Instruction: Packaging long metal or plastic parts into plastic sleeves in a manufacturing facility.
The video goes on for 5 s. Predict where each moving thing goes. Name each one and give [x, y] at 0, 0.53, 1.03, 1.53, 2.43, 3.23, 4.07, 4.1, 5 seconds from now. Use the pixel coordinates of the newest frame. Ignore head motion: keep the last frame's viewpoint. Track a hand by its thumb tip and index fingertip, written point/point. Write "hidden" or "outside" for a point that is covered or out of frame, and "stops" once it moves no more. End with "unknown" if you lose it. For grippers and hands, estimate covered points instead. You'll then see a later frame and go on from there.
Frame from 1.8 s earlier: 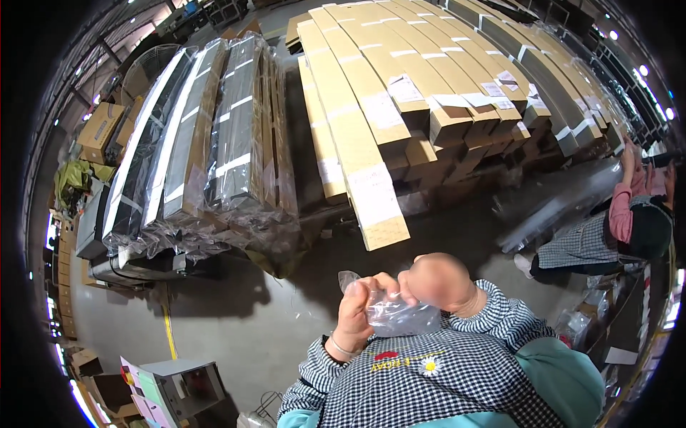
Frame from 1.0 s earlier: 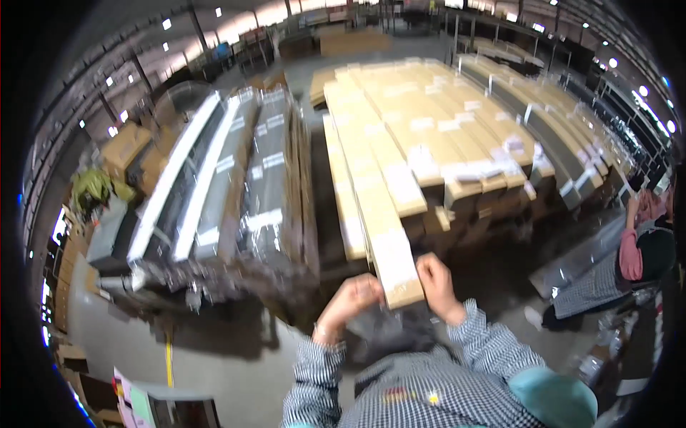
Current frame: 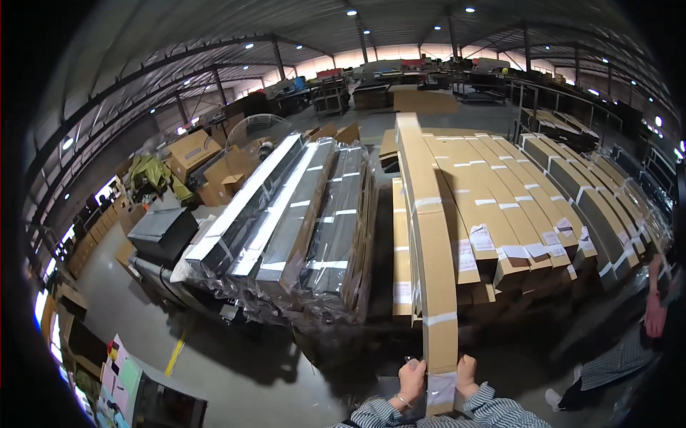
long strapped bundle of brown strips: [431, 235] [433, 360] [410, 364] [457, 242] [311, 215] stops
long strapped bundle of brown strips: [454, 219] [454, 219] [454, 219] [454, 219] [454, 219] [442, 260] [454, 277] [454, 277] [456, 256]
clear plastic sleeves: [429, 398] [373, 408] [390, 396] [322, 396] [323, 336] [372, 379] [432, 407] [430, 408] [428, 374]
left hand: [423, 362]/[421, 368] [409, 381]/[402, 358] [403, 382]/[402, 380] [318, 356]/[306, 304] [314, 319]/[314, 311] [348, 355]/[345, 336] [411, 395]/[424, 391] [410, 393]/[424, 388] [429, 343]/[429, 339]
right hand: [459, 356]/[458, 362] [446, 354]/[445, 353] [429, 360]/[445, 337] [446, 387]/[461, 362] [330, 195]/[330, 198] [437, 343]/[438, 333] [472, 400]/[473, 396] [468, 398]/[470, 393] [481, 325]/[479, 329]

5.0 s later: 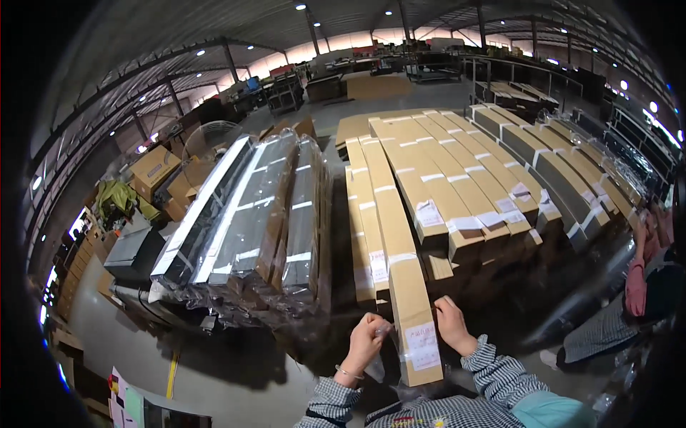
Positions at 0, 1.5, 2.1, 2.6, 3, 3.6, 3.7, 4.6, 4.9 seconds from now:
long strapped bundle of brown strips: [398, 238] [391, 354] [450, 271] [327, 190] [297, 207] [282, 209] stops
long strapped bundle of brown strips: [407, 180] [407, 180] [407, 180] [407, 180] [407, 180] [403, 177] [404, 182] [416, 242] [416, 242]
clear plastic sleeves: [391, 358] [380, 368] outside [322, 304] [313, 322] [296, 360] [297, 369] [406, 365] [419, 359]
left hand: [386, 327]/[385, 323] [382, 366]/[383, 358] outside/[377, 419] [320, 293]/[306, 276] [328, 325]/[327, 313] [280, 334]/[273, 318] [281, 339]/[273, 322] [405, 336]/[410, 317] [416, 333]/[413, 326]
right hand: [438, 304]/[437, 307] [403, 327]/[402, 323] [383, 364]/[394, 340] [345, 152]/[344, 154] [309, 174]/[306, 183] [419, 223]/[430, 210] [412, 233]/[420, 212] [423, 357]/[423, 347] [441, 337]/[442, 330]

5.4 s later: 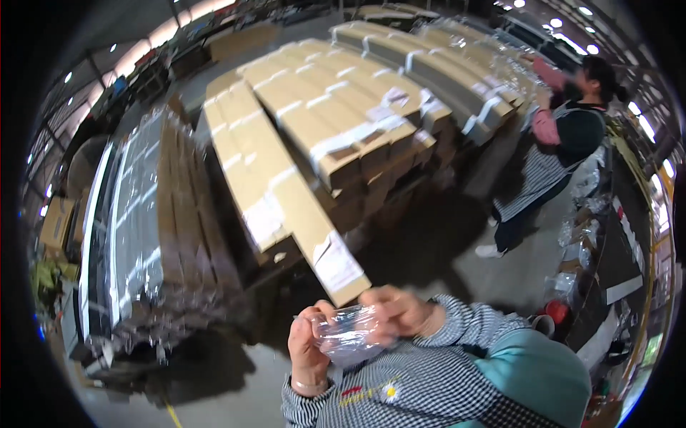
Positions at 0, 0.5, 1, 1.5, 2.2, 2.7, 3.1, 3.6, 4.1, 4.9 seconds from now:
long strapped bundle of brown strips: [284, 182] [284, 182] [279, 180] [286, 196] [321, 297] [306, 313] [204, 140] [138, 254] [117, 240] [116, 238]
long strapped bundle of brown strips: [236, 169] [236, 169] [236, 169] [236, 169] [236, 169] [236, 169] [236, 169] [236, 169] [236, 169] [233, 197]
clear plastic sleeves: [348, 330] [345, 315] [318, 279] [360, 321] [315, 365] [299, 370] outside [225, 408] [179, 360] [216, 399]
left hand: [304, 316]/[319, 332] [325, 310]/[321, 319] [293, 266]/[293, 260] [316, 283]/[320, 297] [320, 325]/[290, 308] [290, 339]/[292, 341] outside/[128, 395] [206, 402]/[209, 397] [155, 345]/[150, 336] [182, 373]/[165, 355]
right hand: [380, 304]/[384, 317] [363, 286]/[368, 285] [340, 235]/[340, 234] [347, 259]/[349, 268] [332, 282]/[329, 279] [318, 336]/[317, 290] [251, 344]/[241, 310] [112, 177]/[115, 185] [115, 184]/[119, 184] [278, 274]/[264, 260]

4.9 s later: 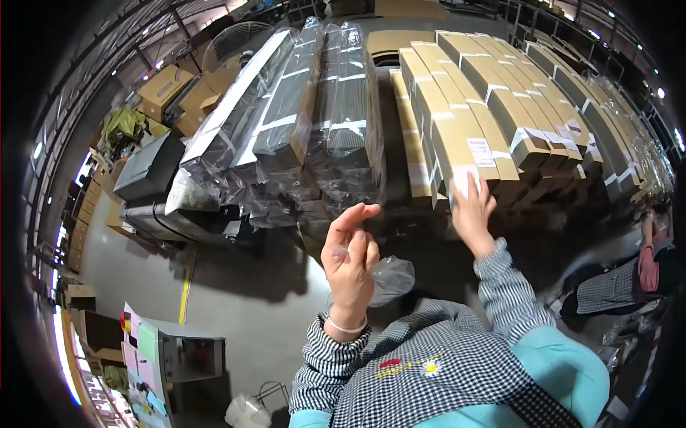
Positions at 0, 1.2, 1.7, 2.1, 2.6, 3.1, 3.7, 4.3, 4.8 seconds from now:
long strapped bundle of brown strips: [445, 123] [453, 147] [450, 134] [450, 138] [442, 138] [470, 215] [474, 227] [425, 81] [336, 100]
clear plastic sleeves: [386, 278] [469, 285] [457, 265] [466, 251] [462, 274] [412, 264] [441, 279] [350, 278] [314, 234]
left hand: [361, 234]/[355, 205] [452, 289]/[439, 292] [451, 249]/[448, 251] [445, 219]/[443, 221] [446, 234]/[445, 241] [445, 251]/[436, 230] [472, 249]/[470, 253] [315, 223]/[307, 201] [287, 211]/[272, 189]
right hand: [458, 204]/[454, 186] [498, 279]/[498, 282] [483, 237]/[483, 237] [487, 219]/[487, 216] [470, 233]/[469, 238] [478, 225]/[471, 219] [450, 278]/[473, 238] [442, 117]/[437, 107] [340, 49]/[332, 56]

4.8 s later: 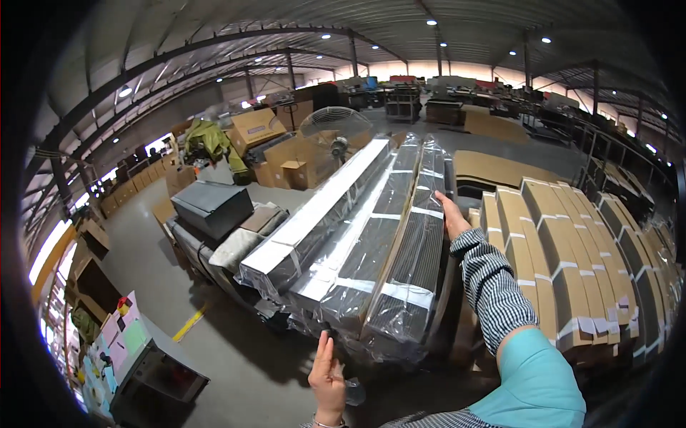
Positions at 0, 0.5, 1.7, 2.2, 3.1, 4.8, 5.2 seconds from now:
long strapped bundle of brown strips: [416, 246] [402, 233] stops
long strapped bundle of brown strips: [520, 244] [525, 282] [526, 340] [526, 340] [534, 318] [508, 402] [561, 306]
clear plastic sleeves: [352, 391] [365, 393] [452, 427] outside [471, 406] [483, 386] [561, 282]
left hand: [334, 360]/[329, 338] [375, 376]/[361, 354] outside/[474, 425] outside [480, 385]/[479, 386] [481, 426]/[478, 424] outside/[475, 419]
right hand: [435, 191]/[426, 196] [538, 286]/[543, 282] outside outside [510, 385]/[511, 382] [477, 418]/[512, 395] [435, 422]/[455, 403]

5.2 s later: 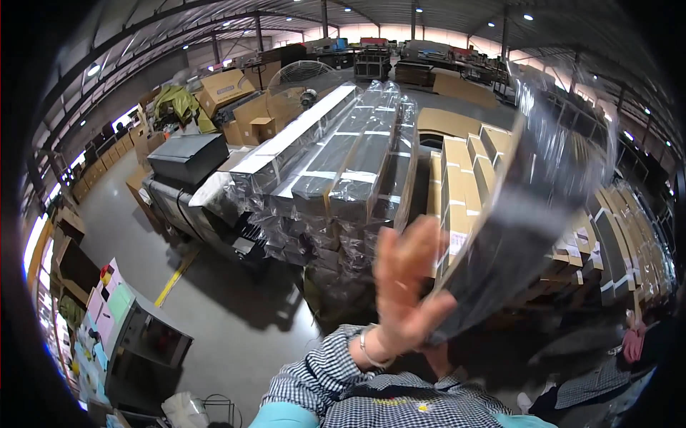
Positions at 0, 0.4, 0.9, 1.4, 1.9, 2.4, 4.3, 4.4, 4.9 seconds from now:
long strapped bundle of brown strips: [520, 219] [431, 165] [392, 158] [391, 164] stops
clear plastic sleeves: [525, 209] [447, 176] [391, 178] [373, 183] hidden hidden hidden hidden hidden
left hand: [451, 303]/[409, 230] [363, 228]/[300, 209] [339, 245]/[298, 227] [336, 311]/[323, 290] [329, 338]/[334, 321] [411, 401]/[420, 393] outside unknown
right hand: [417, 343]/[433, 323] [451, 153]/[447, 155] [420, 183]/[417, 184] [423, 271]/[433, 258] [416, 309]/[426, 298] outside unknown

